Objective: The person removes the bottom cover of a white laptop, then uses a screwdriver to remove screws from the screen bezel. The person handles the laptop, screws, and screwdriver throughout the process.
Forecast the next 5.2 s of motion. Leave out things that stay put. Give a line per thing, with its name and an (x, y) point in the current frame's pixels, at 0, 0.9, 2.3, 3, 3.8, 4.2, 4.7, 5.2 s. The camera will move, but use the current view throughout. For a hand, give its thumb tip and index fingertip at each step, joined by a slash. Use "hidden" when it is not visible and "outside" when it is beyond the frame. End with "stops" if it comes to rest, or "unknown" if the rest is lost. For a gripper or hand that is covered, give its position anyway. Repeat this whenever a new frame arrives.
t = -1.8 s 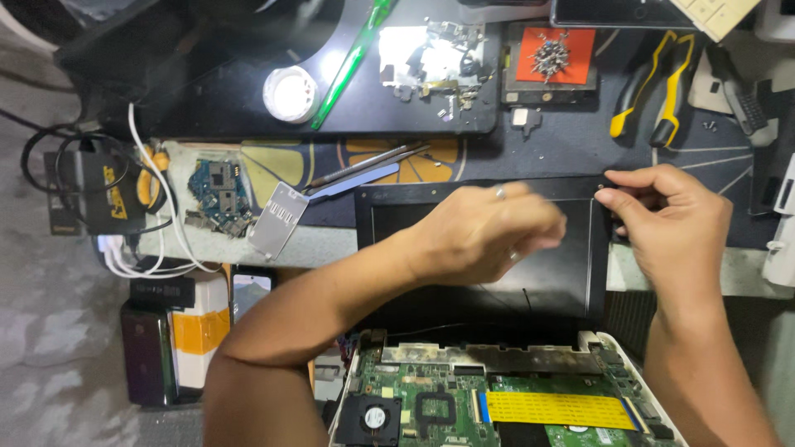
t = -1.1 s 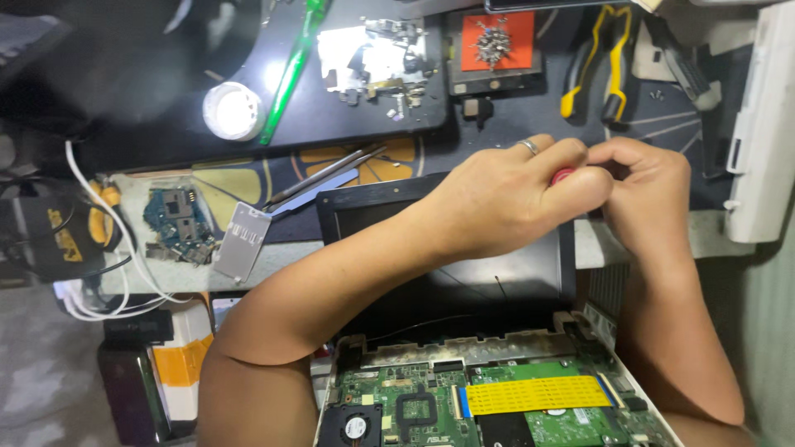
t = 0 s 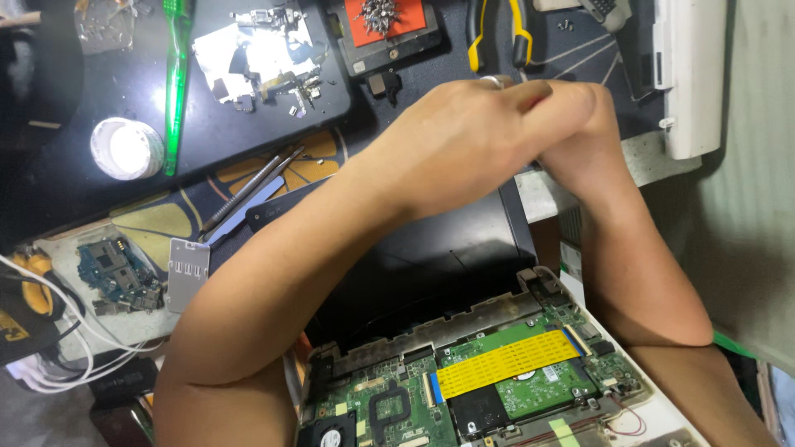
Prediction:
precision screwdriver with red cap: (495, 122) (544, 121) hidden hidden hidden hidden hidden hidden
left hand: (533, 140)/(551, 108) (525, 122)/(536, 95) (409, 140)/(414, 128) (413, 175)/(418, 163) (422, 151)/(420, 129) (423, 149)/(422, 129) (429, 146)/(423, 117) (437, 140)/(420, 112)
right hand: (514, 111)/(521, 115) (509, 123)/(507, 127) (495, 114)/(503, 119) (481, 130)/(488, 126) (473, 131)/(480, 128) (485, 161)/(458, 133) (497, 156)/(465, 134) (490, 149)/(463, 133)

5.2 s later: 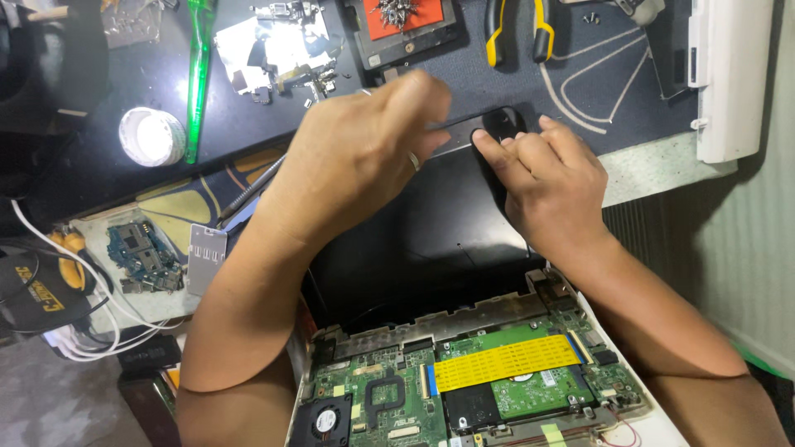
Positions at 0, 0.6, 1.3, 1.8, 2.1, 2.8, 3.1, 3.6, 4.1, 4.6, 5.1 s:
left hand: (446, 138)/(427, 108) (434, 130)/(422, 120) (438, 156)/(444, 136) (428, 157)/(439, 126) (422, 144)/(419, 124) (512, 123)/(520, 100) (516, 126)/(522, 99) (509, 128)/(518, 101) (514, 130)/(519, 105) stops
right hand: (505, 148)/(476, 131) (506, 150)/(477, 131) (509, 149)/(475, 139) (503, 153)/(473, 142) (505, 152)/(476, 142) (504, 160)/(494, 152) stops

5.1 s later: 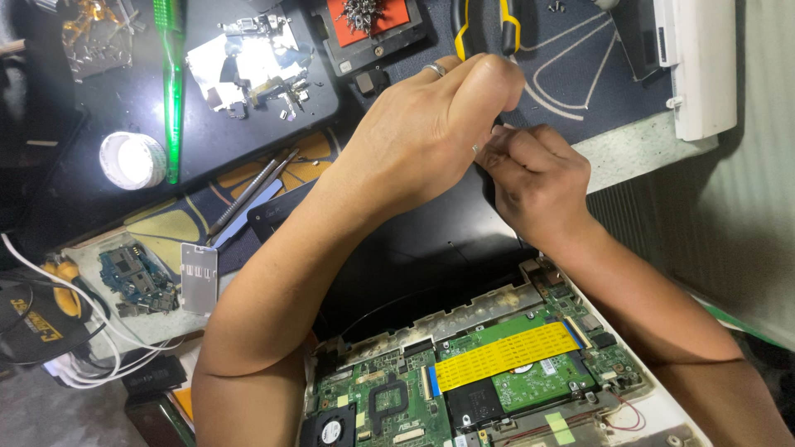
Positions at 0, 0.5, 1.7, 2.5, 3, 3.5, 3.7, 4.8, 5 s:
precision screwdriver with red cap: (498, 120) (499, 123) (499, 129) hidden hidden hidden hidden (525, 73) hidden
left hand: (483, 123)/(492, 99) (491, 127)/(492, 100) (496, 117)/(503, 87) (518, 106)/(526, 74) (506, 115)/(502, 82) (510, 100)/(521, 55) (533, 130)/(539, 101) (526, 104)/(541, 64) (534, 120)/(545, 80)
right hand: (485, 151)/(476, 144) (485, 153)/(476, 146) (485, 148)/(475, 141) (502, 158)/(478, 142) (496, 151)/(482, 139) (496, 153)/(480, 141) (499, 156)/(483, 142) (504, 159)/(490, 144) (498, 152)/(484, 142)

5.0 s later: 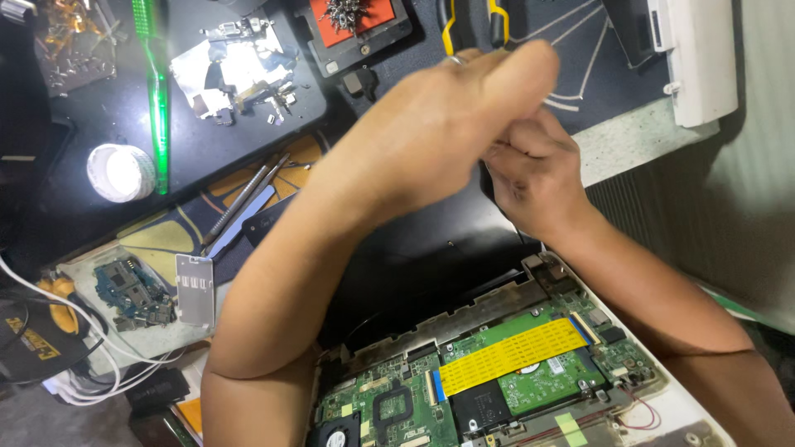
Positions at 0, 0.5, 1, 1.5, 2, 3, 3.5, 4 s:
precision screwdriver with red cap: hidden hidden hidden hidden (319, 163) (350, 166) (352, 168) (330, 171)
left hand: (517, 114)/(525, 72) (501, 104)/(510, 73) (484, 115)/(497, 78) (390, 117)/(389, 106) (345, 161)/(285, 184) (351, 169)/(296, 185) stops
right hand: (487, 147)/(473, 138) (485, 147)/(473, 138) (483, 147)/(465, 141) (476, 150)/(437, 133) (418, 121)/(402, 95) (412, 136)/(394, 78) (411, 143)/(392, 84) (411, 128)/(390, 93)

